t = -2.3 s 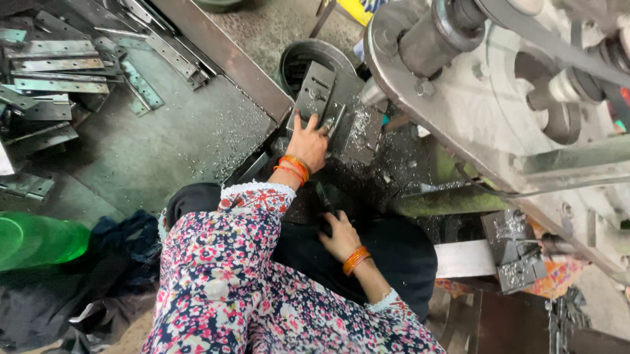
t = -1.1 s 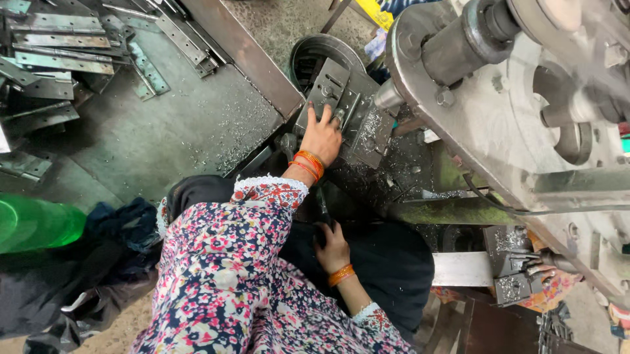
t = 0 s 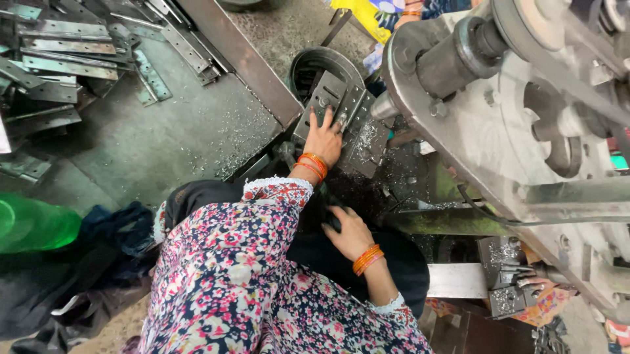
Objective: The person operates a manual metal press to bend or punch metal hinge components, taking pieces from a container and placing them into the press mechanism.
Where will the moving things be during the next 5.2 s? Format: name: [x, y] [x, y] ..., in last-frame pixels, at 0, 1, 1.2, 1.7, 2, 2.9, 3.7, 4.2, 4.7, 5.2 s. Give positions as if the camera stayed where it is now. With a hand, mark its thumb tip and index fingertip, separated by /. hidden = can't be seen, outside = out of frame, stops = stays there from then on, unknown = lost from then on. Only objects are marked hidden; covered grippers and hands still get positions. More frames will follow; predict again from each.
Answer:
metal press lever with black grip: [326, 197] [320, 191] [320, 188] [323, 187] [320, 186] [326, 197] [324, 196] [318, 207] [317, 213] [320, 199]
steel hinge: hidden hidden hidden [5, 81] [104, 97] [334, 147] [335, 140] [341, 132] [345, 124] [348, 118]
left hand: [339, 141]/[337, 132] [195, 89]/[194, 79] [84, 108]/[29, 87] [52, 118]/[11, 101] [119, 118]/[92, 99] [324, 165]/[328, 150] [321, 167]/[325, 155] [326, 161]/[323, 154] [331, 151]/[330, 147] [334, 142]/[332, 140]
right hand: [326, 229]/[331, 209] [327, 222]/[330, 205] [328, 222]/[332, 205] [326, 223]/[331, 205] [323, 223]/[328, 205] [320, 227]/[324, 208] [318, 230]/[324, 209] [310, 244]/[313, 225] [306, 247]/[310, 228] [317, 235]/[324, 216]

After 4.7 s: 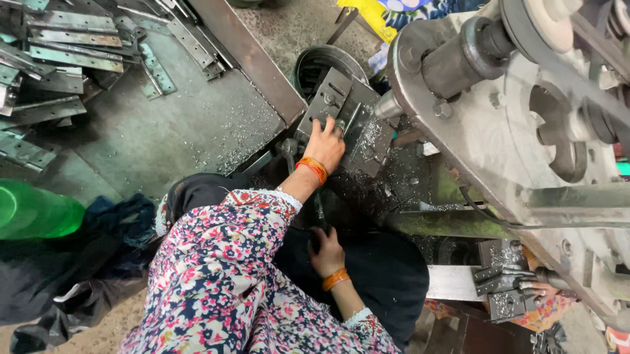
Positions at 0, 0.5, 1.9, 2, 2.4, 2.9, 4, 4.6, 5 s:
metal press lever with black grip: [320, 211] [323, 198] [322, 197] [322, 198] [324, 198] [329, 196] [332, 197] [326, 201] [320, 214]
steel hinge: [350, 122] [353, 116] [348, 122] [343, 134] [342, 139] [348, 151] [347, 136] stops
left hand: [336, 150]/[334, 145] [339, 141]/[337, 138] [331, 152]/[327, 146] [323, 163]/[321, 157] [323, 164]/[324, 154] [339, 160]/[338, 151] [326, 164]/[332, 149] stops
right hand: [308, 246]/[312, 227] [320, 234]/[327, 215] [320, 227]/[325, 211] [319, 228]/[323, 213] [320, 226]/[325, 211] [347, 199]/[364, 177] [339, 214]/[346, 190] [319, 239]/[324, 218] [311, 250]/[316, 228]

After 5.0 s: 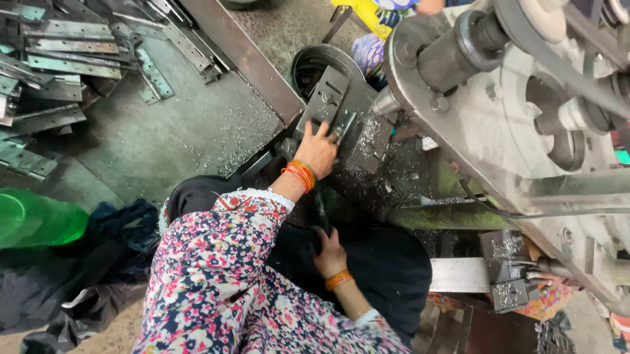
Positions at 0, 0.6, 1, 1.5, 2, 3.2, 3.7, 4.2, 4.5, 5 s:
metal press lever with black grip: [322, 211] [326, 198] [326, 199] [322, 208] [328, 195] [322, 188] stops
steel hinge: [346, 129] [349, 117] [348, 114] [353, 110] [359, 100] stops
steel hinge: [23, 159] [23, 159] [23, 159] [23, 159] [23, 159] [23, 159] [23, 159] outside outside [277, 130]
left hand: [330, 160]/[329, 148] [335, 144]/[332, 140] [335, 142]/[333, 137] [338, 139]/[336, 133] [343, 132]/[341, 124] [229, 172]/[219, 145] [213, 113]/[213, 91] [75, 137]/[61, 126] [91, 152]/[54, 134] [253, 124]/[246, 88]
right hand: [314, 247]/[318, 225] [324, 232]/[328, 215] [323, 233]/[327, 215] [312, 242]/[316, 225] [327, 231]/[332, 213] [321, 230]/[323, 214] [324, 231]/[326, 213] [322, 233]/[325, 214] [320, 234]/[323, 216] [315, 231]/[319, 212]

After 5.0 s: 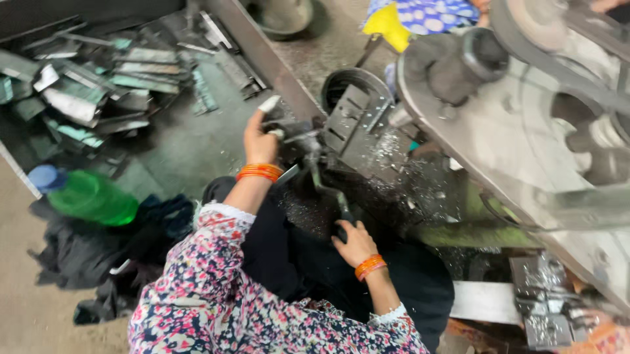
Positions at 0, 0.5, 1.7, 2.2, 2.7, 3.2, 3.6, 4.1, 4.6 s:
metal press lever with black grip: [340, 198] [348, 207] [344, 220] [347, 204] [348, 212] [340, 224] [346, 204] [347, 210] [339, 227]
steel hinge: [295, 134] [374, 143] [366, 150] [366, 140] [367, 144] [366, 141] [365, 135] [369, 128] [369, 132]
left hand: [279, 135]/[274, 102] [345, 166]/[355, 152] [361, 178]/[360, 168] [357, 170]/[357, 163] [360, 170]/[369, 160] [361, 173]/[365, 167] [355, 162]/[352, 157] [358, 156]/[356, 152] [360, 160]/[359, 154]
right hand: [333, 239]/[338, 222] [340, 244]/[345, 223] [336, 255]/[339, 239] [345, 234]/[348, 223] [341, 245]/[348, 227] [328, 256]/[333, 240] [346, 237]/[351, 222] [340, 245]/[346, 226] [328, 260]/[332, 242]

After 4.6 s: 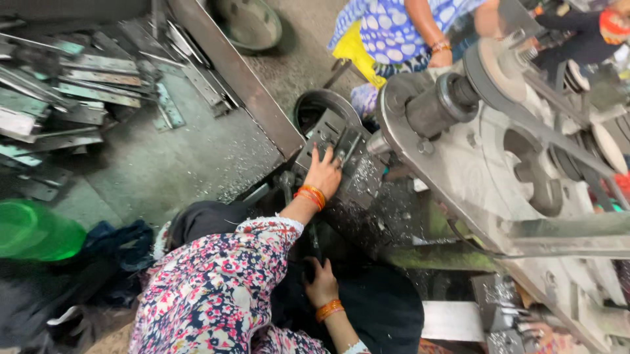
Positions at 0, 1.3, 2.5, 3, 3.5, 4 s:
metal press lever with black grip: [315, 241] [323, 237] [328, 227] [330, 220] stops
steel hinge: [348, 149] [352, 140] [341, 171] [348, 169] [377, 189] [340, 174]
left hand: [336, 176]/[335, 170] [341, 165]/[340, 157] [329, 198]/[326, 191] [336, 184]/[339, 173] [350, 177]/[356, 170] [326, 174]/[327, 160]
right hand: [304, 275]/[308, 256] [314, 271]/[319, 250] [325, 255]/[327, 240] [336, 235]/[347, 215] [380, 212]/[387, 204] [337, 204]/[339, 190]

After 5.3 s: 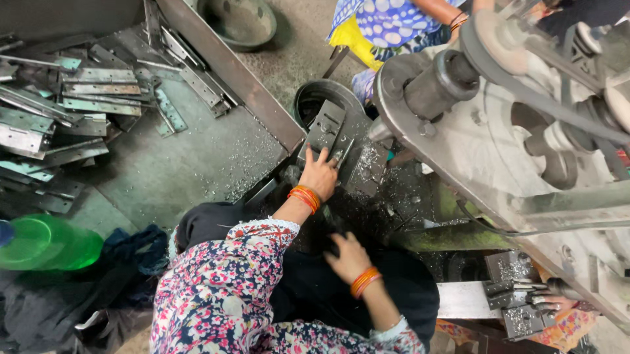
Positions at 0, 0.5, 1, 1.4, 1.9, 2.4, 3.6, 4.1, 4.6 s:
steel hinge: [344, 155] [344, 153] [346, 149] [342, 150] [348, 153] [348, 136] [352, 133] [355, 137] [355, 129]
left hand: [331, 182]/[329, 173] [331, 178]/[330, 169] [333, 178]/[331, 170] [332, 179]/[330, 170] [337, 179]/[334, 172] [339, 164]/[336, 159] [341, 157]/[341, 151] [342, 170]/[340, 163] [344, 159]/[342, 148]
right hand: [326, 256]/[329, 238] [329, 243]/[332, 230] [321, 257]/[323, 241] [327, 251]/[334, 231] [330, 252]/[335, 233] [327, 253]/[330, 236] [328, 250]/[334, 232] [327, 257]/[334, 236] [322, 265]/[326, 246]

